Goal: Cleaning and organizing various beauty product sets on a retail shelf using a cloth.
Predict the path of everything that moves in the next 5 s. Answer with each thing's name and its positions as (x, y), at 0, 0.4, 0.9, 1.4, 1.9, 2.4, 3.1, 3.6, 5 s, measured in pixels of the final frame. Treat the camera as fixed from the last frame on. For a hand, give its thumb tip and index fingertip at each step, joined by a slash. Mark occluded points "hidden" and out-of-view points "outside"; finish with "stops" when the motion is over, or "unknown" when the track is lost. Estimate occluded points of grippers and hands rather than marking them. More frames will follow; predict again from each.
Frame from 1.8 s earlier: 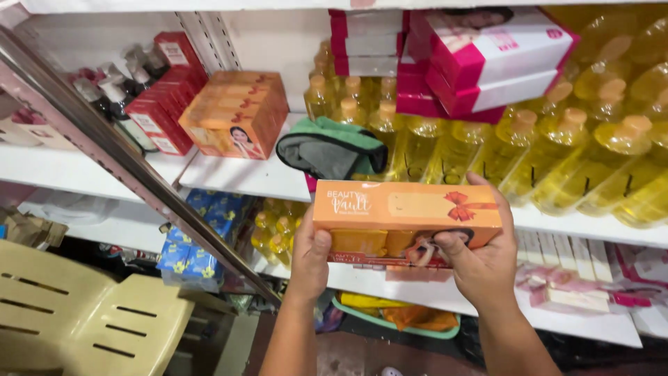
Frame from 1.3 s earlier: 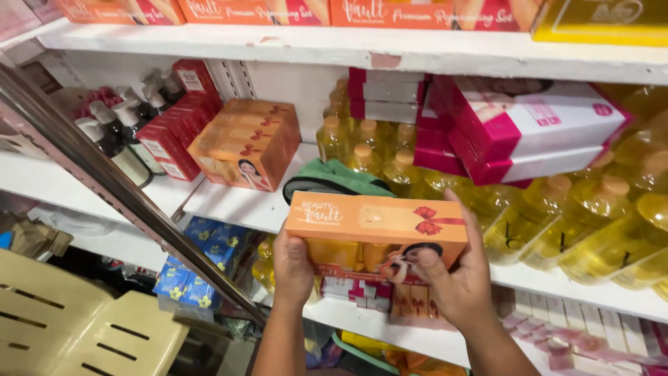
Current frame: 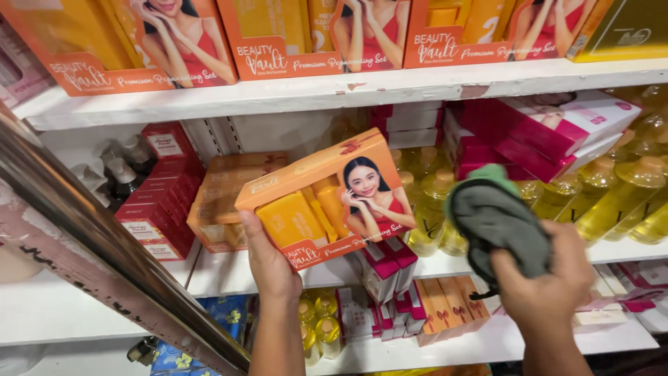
orange Beauty Vault box: (327, 201) (430, 195) (427, 205) (414, 210) (397, 244) (369, 202) (421, 204) (385, 202) (384, 181)
green and gray cloth: (496, 225) (426, 230) (421, 241) (459, 210) (391, 193) (469, 213) (483, 174) (463, 210) (440, 246)
left hand: (240, 215)/(265, 187) (354, 208)/(377, 201) (363, 215)/(380, 223) (360, 217)/(372, 228) (363, 220)/(359, 226) (290, 217)/(315, 191) (347, 216)/(386, 203) (317, 228)/(348, 205) (374, 237)/(389, 219)
right hand: (494, 251)/(523, 227) (403, 276)/(410, 248) (423, 284)/(417, 261) (448, 250)/(476, 212) (419, 242)/(416, 168) (481, 232)/(508, 178) (520, 195)/(504, 157) (506, 214)/(493, 178) (446, 278)/(509, 244)

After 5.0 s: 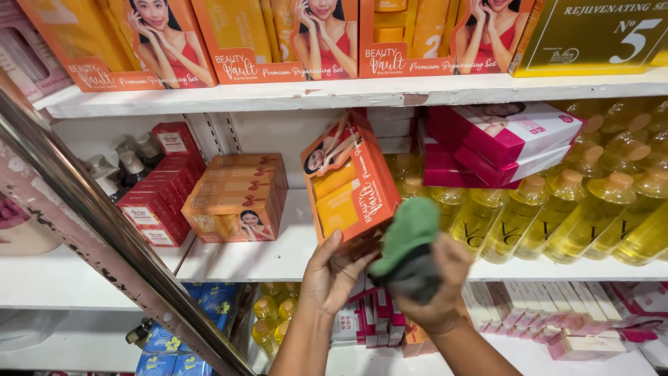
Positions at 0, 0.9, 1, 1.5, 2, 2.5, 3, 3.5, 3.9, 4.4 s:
orange Beauty Vault box: (350, 183) (283, 196) (269, 209) (244, 202) (230, 198) (221, 197) (218, 228) stops
green and gray cloth: (409, 251) (364, 215) (345, 240) (343, 225) (372, 238) stops
left hand: (334, 232)/(354, 219) (233, 224)/(238, 215) (213, 227)/(222, 220) (193, 216)/(202, 205) (181, 219)/(181, 198) (176, 202)/(144, 193) (226, 217)/(168, 224) (235, 219)/(177, 223) (236, 222)/(181, 225) (239, 224)/(227, 208)
right hand: (395, 275)/(443, 243) (372, 239)/(383, 205) (356, 256)/(353, 212) (335, 237)/(332, 215) (296, 210)/(316, 160) (254, 199)/(261, 173) (245, 242)/(259, 217) (260, 258)/(269, 231) stops

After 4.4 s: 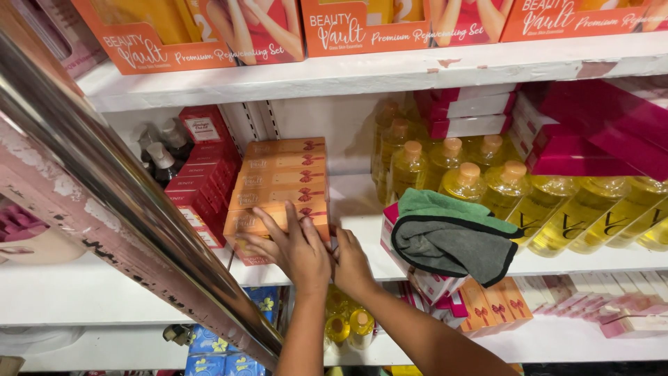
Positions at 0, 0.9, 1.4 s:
left hand: (308, 220)/(291, 202) (336, 223)/(325, 200) (336, 230)/(326, 204)

